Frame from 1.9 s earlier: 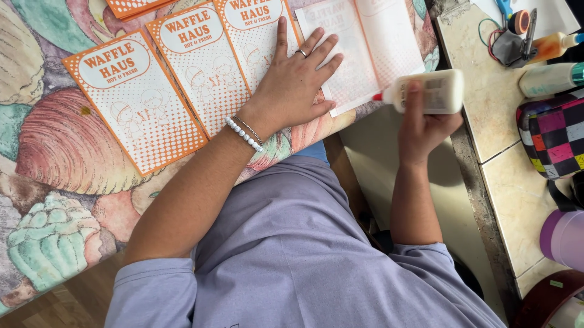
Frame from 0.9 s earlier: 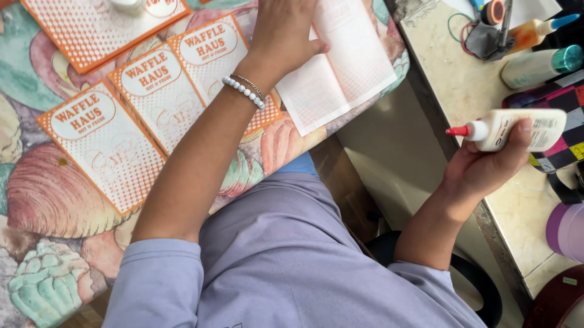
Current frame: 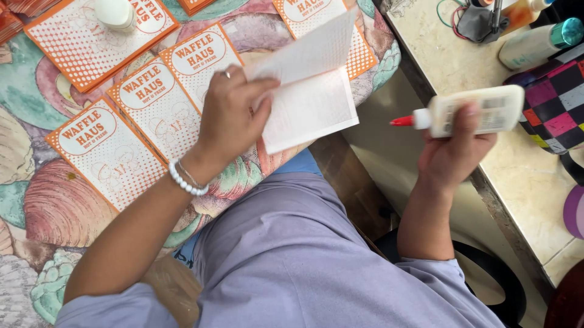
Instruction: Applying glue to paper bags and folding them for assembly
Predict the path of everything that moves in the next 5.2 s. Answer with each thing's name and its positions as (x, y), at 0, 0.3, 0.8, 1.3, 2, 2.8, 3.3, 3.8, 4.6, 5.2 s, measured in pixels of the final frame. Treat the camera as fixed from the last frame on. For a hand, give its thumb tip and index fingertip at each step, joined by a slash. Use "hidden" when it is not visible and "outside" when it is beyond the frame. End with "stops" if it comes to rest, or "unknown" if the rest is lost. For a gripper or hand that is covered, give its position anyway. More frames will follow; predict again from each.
white glue bottle with red tip: (470, 112) (377, 119) (326, 140) (334, 131) (317, 140) (341, 120) (361, 111) (376, 98) (379, 97) (418, 79)
orange and white Waffle Haus paper bag: (306, 87) (295, 100) (283, 88) (292, 94) (292, 100) (293, 103) stops
left hand: (268, 93)/(278, 81) (265, 139)/(259, 105) (267, 132)/(249, 100) (263, 132)/(264, 106) (273, 147)/(267, 112) (271, 150)/(266, 113) (271, 151)/(267, 114) (272, 150)/(266, 114) (271, 150)/(266, 114) (273, 152)/(265, 123)
right hand: (472, 107)/(467, 109) (361, 117)/(377, 116) (310, 140)/(319, 137) (318, 130)/(328, 126) (299, 141)/(309, 139) (323, 121)/(337, 129) (343, 109)/(367, 115) (357, 96)/(379, 97) (364, 93)/(383, 95) (411, 70)/(416, 75)

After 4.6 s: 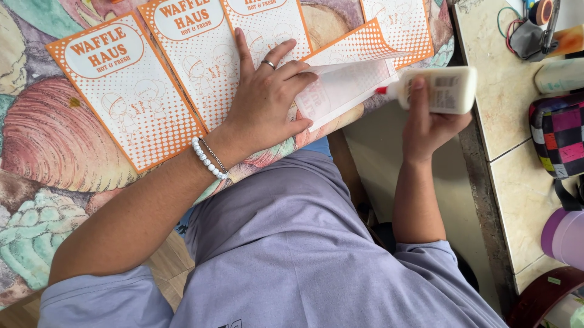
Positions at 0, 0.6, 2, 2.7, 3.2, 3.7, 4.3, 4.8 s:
white glue bottle with red tip: (435, 89) (477, 79) (531, 80) stops
orange and white Waffle Haus paper bag: (348, 75) (351, 76) (358, 82) (354, 131) (307, 157) (295, 167) (271, 130) (294, 144)
left hand: (310, 121)/(315, 80) (311, 124)/(312, 90) (363, 68)/(365, 49) (341, 126)/(336, 112) (277, 142)/(270, 136) (280, 147)/(275, 147) (185, 115)/(192, 109) (251, 131)/(247, 133)
right hand: (419, 82)/(436, 88) (473, 69)/(470, 75) (516, 78)/(538, 77) (393, 132)/(520, 81) (352, 125)/(425, 82) (310, 163)/(321, 131) (328, 163)/(383, 57) (339, 139)/(376, 44)

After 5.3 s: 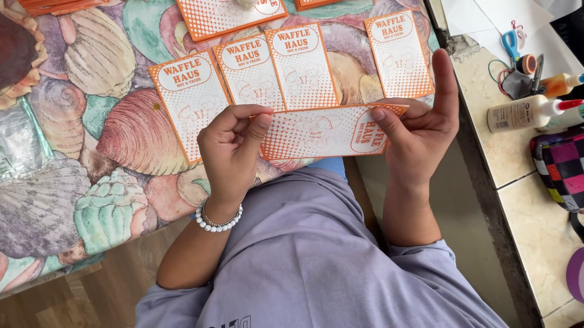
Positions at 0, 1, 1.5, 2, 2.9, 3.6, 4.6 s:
orange and white Waffle Haus paper bag: (328, 131) (322, 135) (311, 147) (319, 143) (405, 83) (424, 28) (398, 42)
stack of Waffle Haus paper bags: (399, 55) (399, 55) (399, 55) (399, 55) (399, 55) (422, 31) (398, 44)
left hand: (268, 116)/(269, 113) (271, 119)/(265, 100) (305, 169)/(304, 134) (302, 170)/(298, 133) (383, 124)/(375, 87) (392, 74)/(366, 34) (281, 99)/(292, 59)
right hand: (376, 108)/(444, 60) (353, 106)/(366, 77) (307, 150)/(299, 122) (353, 124)/(347, 104) (420, 76)/(422, 27) (423, 50)/(438, 19) (390, 56)/(434, 12)

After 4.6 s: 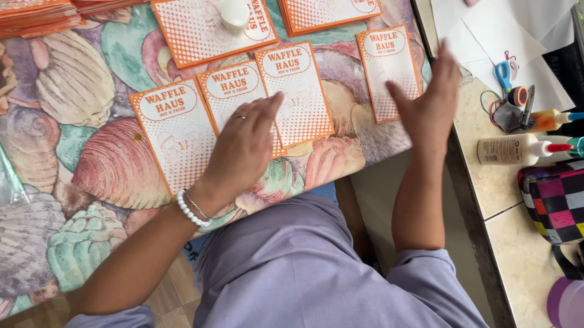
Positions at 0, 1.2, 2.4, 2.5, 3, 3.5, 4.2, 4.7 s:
white glue bottle with red tip: (511, 150) (511, 150) (489, 153) (500, 163) (404, 148) (368, 166) (348, 174) (352, 176)
orange and white Waffle Haus paper bag: (295, 94) (324, 110) (329, 119) stops
left hand: (272, 134)/(284, 97) (295, 157)/(304, 136) (294, 154)/(309, 134) (292, 154)/(309, 131) (303, 153)/(312, 125) (305, 164)/(318, 140) (303, 172)/(316, 140) (305, 175)/(318, 139)
right hand: (384, 88)/(429, 50) (384, 132)/(406, 113) (474, 161)/(491, 162) (490, 163)/(507, 168) (393, 149)/(405, 146) (355, 163)/(372, 157) (332, 171)/(349, 167) (338, 173)/(354, 169)

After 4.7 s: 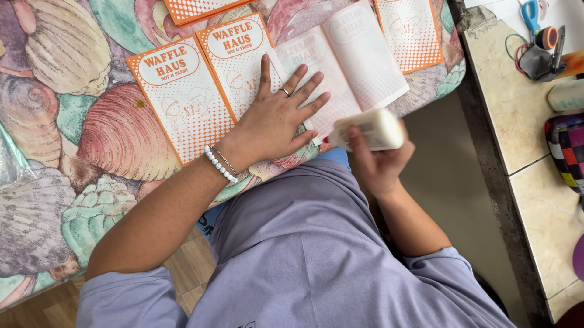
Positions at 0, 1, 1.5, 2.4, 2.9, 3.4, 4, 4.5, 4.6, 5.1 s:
white glue bottle with red tip: (368, 131) (380, 123) (396, 119) (499, 131) (475, 97) (370, 125) (346, 136) (341, 139) (335, 145) (363, 130)
orange and white Waffle Haus paper bag: (340, 71) (340, 72) (340, 75) (348, 77) (312, 61) (313, 77) (318, 75) (319, 78) stops
left hand: (317, 136)/(328, 97) (317, 135)/(329, 96) (318, 134)/(329, 95) (330, 51)/outside (276, 74)/(288, 77) (295, 120)/(286, 88) (296, 142)/(287, 91) stops
right hand: (353, 129)/(370, 124) (374, 117)/(390, 120) (384, 116)/(401, 123) (506, 127)/(487, 129) (478, 93)/(468, 95) (351, 124)/(369, 118) (332, 135)/(349, 128) (330, 137)/(350, 128) (324, 143)/(349, 134) (355, 125)/(373, 125)

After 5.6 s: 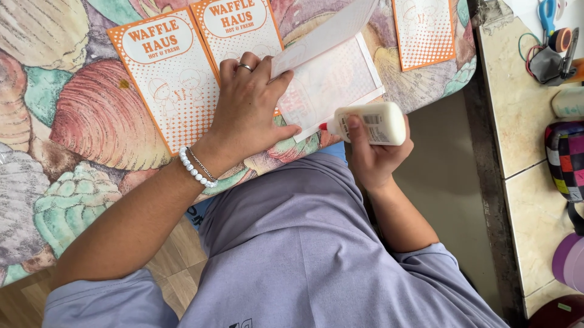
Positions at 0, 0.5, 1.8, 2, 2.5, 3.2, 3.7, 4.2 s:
white glue bottle with red tip: (369, 124) (399, 110) (549, 109) (548, 109) (550, 95) (583, 116) stops
orange and white Waffle Haus paper bag: (326, 66) (323, 66) (341, 78) (338, 79) (389, 86) (367, 120) (344, 138) (357, 141)
left hand: (299, 132)/(289, 77) (299, 132)/(289, 77) (341, 72)/(341, 13) (337, 71)/(345, 18) (376, 80)/(375, 70) (336, 104)/(338, 102) (329, 124)/(330, 108) (332, 136)/(334, 123)
right hand: (358, 117)/(377, 112) (391, 100)/(404, 109) (537, 110)/(563, 96) (539, 102)/(564, 105) (537, 86)/(569, 90) (449, 115)/(527, 83) (363, 122)/(427, 68) (392, 124)/(463, 87)

